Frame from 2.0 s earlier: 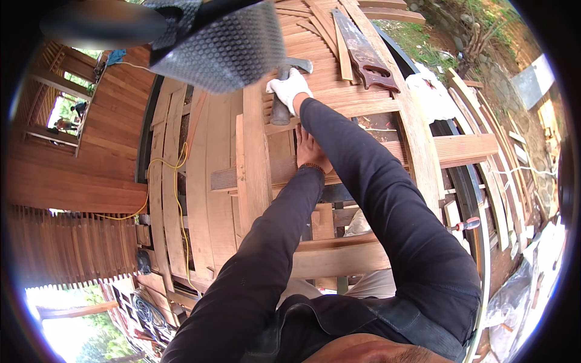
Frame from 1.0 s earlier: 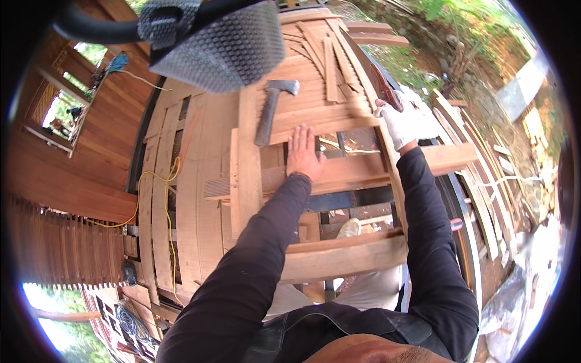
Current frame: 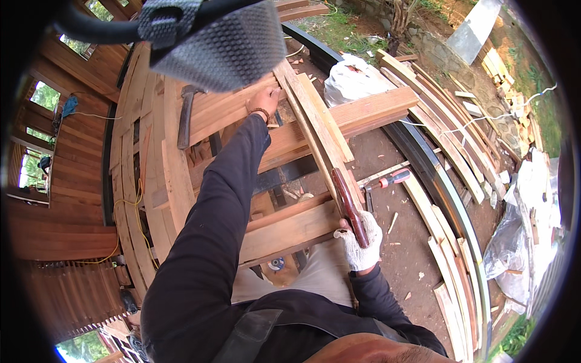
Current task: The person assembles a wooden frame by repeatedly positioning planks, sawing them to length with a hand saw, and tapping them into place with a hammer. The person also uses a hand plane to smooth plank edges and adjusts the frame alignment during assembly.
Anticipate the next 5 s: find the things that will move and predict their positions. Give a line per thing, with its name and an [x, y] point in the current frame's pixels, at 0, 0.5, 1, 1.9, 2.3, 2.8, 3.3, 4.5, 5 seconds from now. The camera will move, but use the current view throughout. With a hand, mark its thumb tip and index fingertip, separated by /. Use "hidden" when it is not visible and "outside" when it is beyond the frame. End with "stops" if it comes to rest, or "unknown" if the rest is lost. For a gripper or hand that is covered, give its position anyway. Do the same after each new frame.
hand saw with red-brown handle: [336, 177] [329, 171] [327, 170] [322, 165] [322, 166] [324, 165] [318, 154] [328, 172] [327, 170]
right hand: [341, 229]/[348, 212] [335, 225]/[344, 208] [332, 222]/[340, 210] [329, 217]/[334, 206] [327, 218]/[333, 206] [329, 216]/[336, 203] [324, 204]/[332, 190] [331, 221]/[338, 209] [331, 218]/[338, 209]

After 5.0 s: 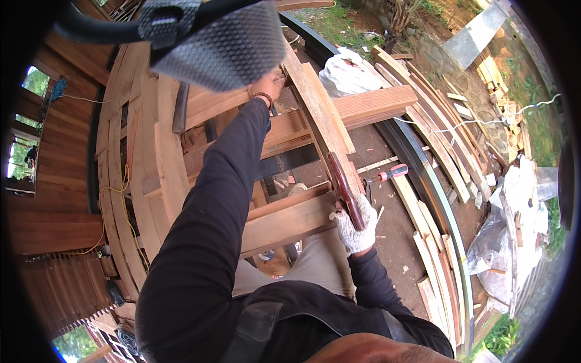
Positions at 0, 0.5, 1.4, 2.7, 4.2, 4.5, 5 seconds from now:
hand saw with red-brown handle: [332, 161] [330, 151] [335, 164] [346, 177] [319, 45] stops
right hand: [334, 209]/[340, 199] [333, 203]/[340, 196] [336, 213]/[343, 204] [347, 225]/[353, 219] [312, 76]/[320, 73] stops

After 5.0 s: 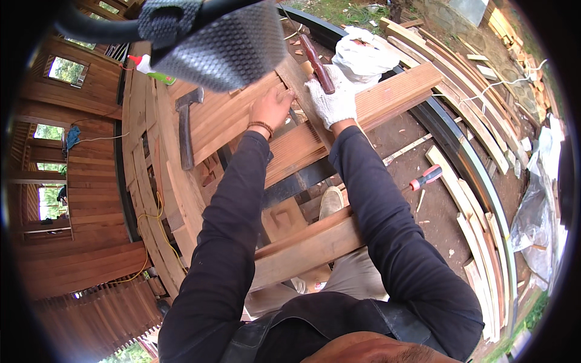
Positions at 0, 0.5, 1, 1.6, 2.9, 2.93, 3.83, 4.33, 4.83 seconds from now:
left hand: [293, 96]/[278, 97] [290, 94]/[286, 100] [293, 94]/[290, 98] [294, 95]/[291, 99] [283, 76]/[276, 70] [283, 77]/[277, 72] [293, 107]/[286, 88] [292, 104]/[279, 80] [287, 101]/[279, 82]
right hand: [309, 82]/[316, 72] [307, 82]/[316, 72] [308, 82]/[316, 73] [308, 81]/[315, 74] [308, 84]/[316, 77] [308, 84]/[317, 77] [319, 76]/[326, 64] [319, 78]/[324, 67] [319, 81]/[322, 70]

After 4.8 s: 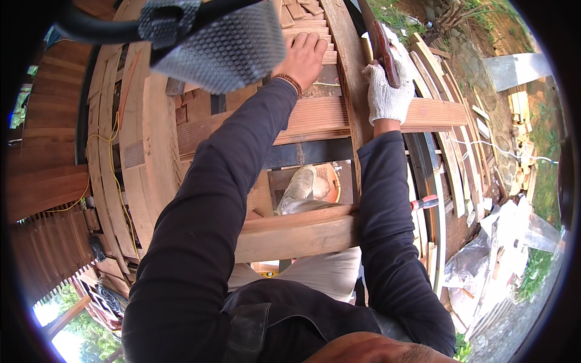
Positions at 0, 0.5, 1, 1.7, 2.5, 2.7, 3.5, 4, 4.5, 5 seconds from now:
hand saw with red-brown handle: [376, 33] [377, 33] [375, 36] [373, 34] [387, 34] [397, 39] [403, 42] [399, 41] stops
thin wooden slat: hidden hidden hidden hidden hidden [301, 69] [268, 85] stops
left hand: [318, 65]/[322, 42] [319, 69]/[321, 52] [322, 71]/[325, 56] [326, 70]/[327, 56] [252, 42]/[234, 33] [249, 115]/[238, 96] [275, 96]/[275, 76] [268, 93]/[266, 74] stops
right hand: [373, 66]/[381, 58] [372, 63]/[380, 57] [368, 68]/[376, 64] [368, 70]/[374, 64] [366, 62]/[379, 62] [374, 59]/[386, 57] [385, 58]/[396, 58] stops

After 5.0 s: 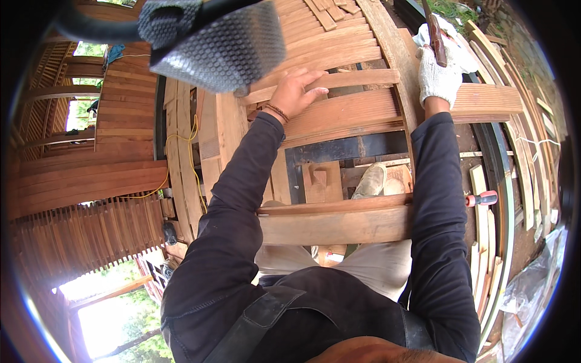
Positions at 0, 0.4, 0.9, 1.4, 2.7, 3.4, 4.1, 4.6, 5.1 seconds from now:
hatchet with dark handle: [241, 91] [241, 91] [241, 91] [241, 91] [252, 85] [427, 107] [424, 105] [420, 96] [266, 43]
hand saw with red-brown handle: [433, 27] [431, 25] [424, 20] [373, 22] [256, 21] stops
thin wooden slat: [322, 81] [316, 76] [317, 75] [310, 79] [329, 74] [316, 77] [315, 76] [314, 76] [323, 75]
left hand: [326, 91]/[323, 72] [321, 84]/[317, 69] [315, 86]/[307, 69] [313, 97]/[295, 71] [319, 105]/[312, 82] [316, 100]/[310, 77] [314, 100]/[308, 77] [314, 101]/[308, 77] [320, 104]/[309, 80]
right hand: [423, 46]/[437, 43] [423, 46]/[434, 42] [414, 46]/[424, 41] [388, 60]/[393, 52] [249, 77]/[255, 72] [426, 138]/[429, 104] [428, 140]/[433, 99] [422, 137]/[427, 91] [252, 61]/[264, 48]

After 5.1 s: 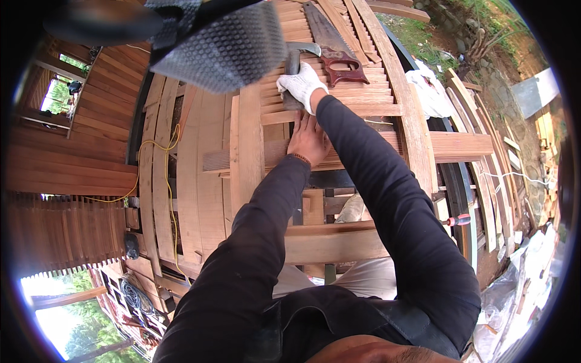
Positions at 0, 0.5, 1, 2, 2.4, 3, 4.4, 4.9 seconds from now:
hatchet with dark handle: [293, 73] [271, 91] stops
hand saw with red-brown handle: [332, 45] [332, 45] [350, 60] [448, 241] [439, 226] [432, 226] [435, 220] [435, 199]
thin wooden slat: [334, 112] [322, 114] [331, 113] [302, 116] [290, 118] stops
left hand: [327, 137]/[319, 114] [321, 138]/[316, 113] [321, 136]/[319, 113] [367, 96]/[359, 95] [369, 90]/[359, 95] [371, 92]/[359, 101] [378, 96]/[366, 96] [374, 96]/[363, 97]
right hand: [273, 86]/[284, 76] [293, 81]/[301, 69] [342, 79]/[349, 72] [412, 282]/[433, 265] [405, 272]/[426, 251] [405, 271]/[422, 251] [407, 257]/[425, 238] [408, 242]/[426, 221]

